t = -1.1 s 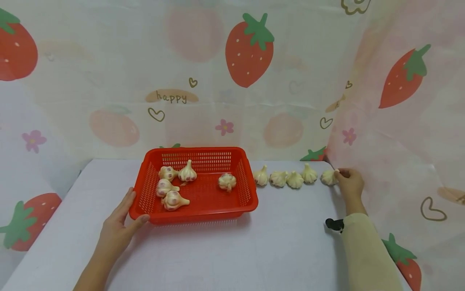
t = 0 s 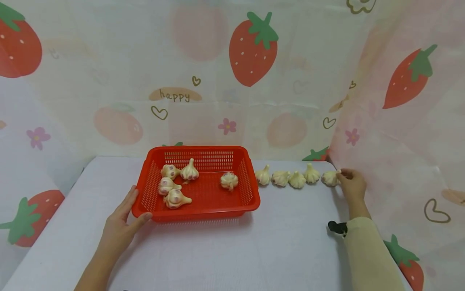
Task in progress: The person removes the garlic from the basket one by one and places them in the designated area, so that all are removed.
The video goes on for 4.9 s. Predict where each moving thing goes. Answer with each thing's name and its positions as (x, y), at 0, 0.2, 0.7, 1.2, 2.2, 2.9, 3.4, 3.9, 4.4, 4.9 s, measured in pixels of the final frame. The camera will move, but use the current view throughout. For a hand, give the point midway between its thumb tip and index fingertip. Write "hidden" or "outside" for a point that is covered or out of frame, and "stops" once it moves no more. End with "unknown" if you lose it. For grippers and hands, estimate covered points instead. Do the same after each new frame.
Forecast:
right hand: (329, 170) (332, 169) (326, 164) (302, 165) (236, 170) (195, 171) (182, 174) (183, 183) (186, 190) (188, 193)

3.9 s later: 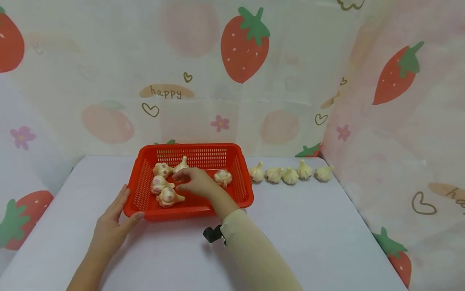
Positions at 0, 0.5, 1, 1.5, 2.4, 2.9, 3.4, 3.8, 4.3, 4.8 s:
white garlic bulb: (169, 197) (169, 197) (169, 197) (168, 196) (168, 196) (166, 187) (182, 176) (200, 179) (222, 182) (235, 182)
right hand: (176, 181) (179, 188) (182, 191) (182, 195) (180, 187) (178, 176) (192, 169) (211, 171) (231, 176) (243, 175)

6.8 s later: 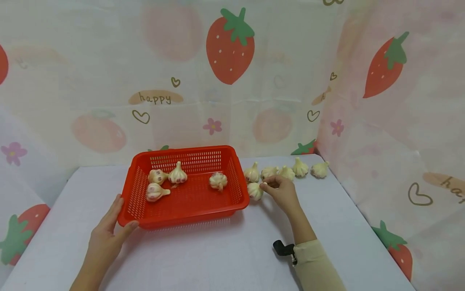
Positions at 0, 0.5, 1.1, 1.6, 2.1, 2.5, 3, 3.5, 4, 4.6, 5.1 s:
right hand: (257, 182) (255, 183) (254, 182) (258, 176) (253, 174) (240, 170) (211, 151) (185, 137) (182, 143) (178, 155) (179, 161)

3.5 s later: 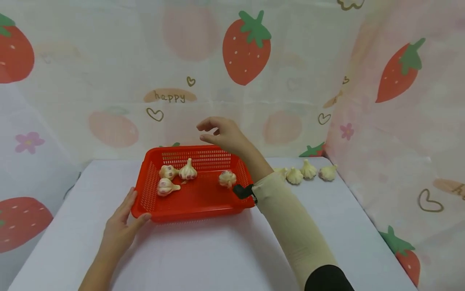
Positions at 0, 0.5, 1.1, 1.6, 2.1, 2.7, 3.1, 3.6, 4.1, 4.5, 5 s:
white garlic bulb: (187, 171) (187, 171) (187, 171) (188, 171) (189, 172) (191, 168) (193, 159) (190, 154) (194, 158) (202, 163) (215, 171)
right hand: (198, 135) (194, 141) (189, 152) (189, 158) (190, 161) (194, 157) (197, 149) (194, 146) (201, 148) (211, 155) (225, 165)

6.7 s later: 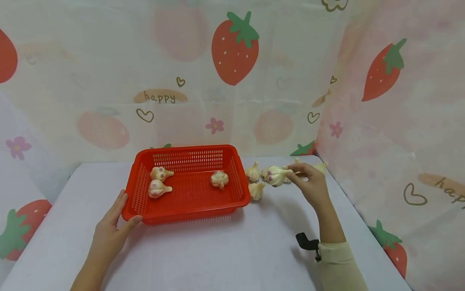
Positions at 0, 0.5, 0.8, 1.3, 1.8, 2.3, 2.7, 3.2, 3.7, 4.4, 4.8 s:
white garlic bulb: (275, 176) (277, 183) (276, 187) (275, 191) stops
right hand: (280, 169) (280, 175) (278, 179) (276, 182) (276, 182) (279, 177) (271, 170) (250, 149) (212, 128) (176, 148) (172, 160)

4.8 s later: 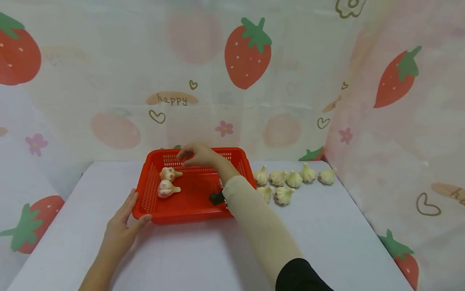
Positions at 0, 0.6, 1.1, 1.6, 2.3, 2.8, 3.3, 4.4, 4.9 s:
white garlic bulb: (166, 189) (166, 189) (166, 189) (166, 189) (166, 190) (164, 185) (166, 175) (184, 161) (194, 159)
right hand: (181, 161) (179, 176) (179, 182) (178, 185) (179, 186) (178, 180) (179, 170) (193, 156) (203, 154)

